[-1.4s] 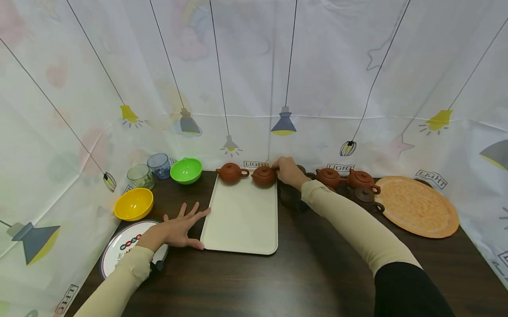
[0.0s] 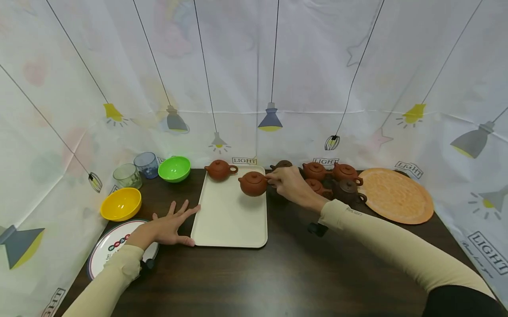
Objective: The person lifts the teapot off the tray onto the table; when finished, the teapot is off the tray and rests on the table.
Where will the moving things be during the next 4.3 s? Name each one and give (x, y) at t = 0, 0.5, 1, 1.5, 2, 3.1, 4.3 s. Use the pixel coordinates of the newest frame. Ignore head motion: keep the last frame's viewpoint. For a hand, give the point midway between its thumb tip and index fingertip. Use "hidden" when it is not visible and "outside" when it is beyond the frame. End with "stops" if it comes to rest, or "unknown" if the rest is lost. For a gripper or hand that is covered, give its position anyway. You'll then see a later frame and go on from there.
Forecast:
reddish-brown clay teapot: (253, 184) (280, 209) (282, 212) stops
reddish-brown clay teapot: (219, 170) (219, 170) (219, 170) (219, 170) (219, 170) (219, 171) (233, 163)
right hand: (277, 178) (304, 203) (303, 208) (303, 208) (288, 180) (240, 166) (255, 160)

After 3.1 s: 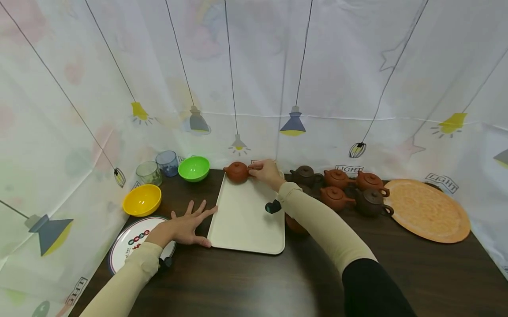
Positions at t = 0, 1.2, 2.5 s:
reddish-brown clay teapot: (237, 173) (252, 166) (350, 217)
right hand: (258, 169) (275, 163) (376, 217)

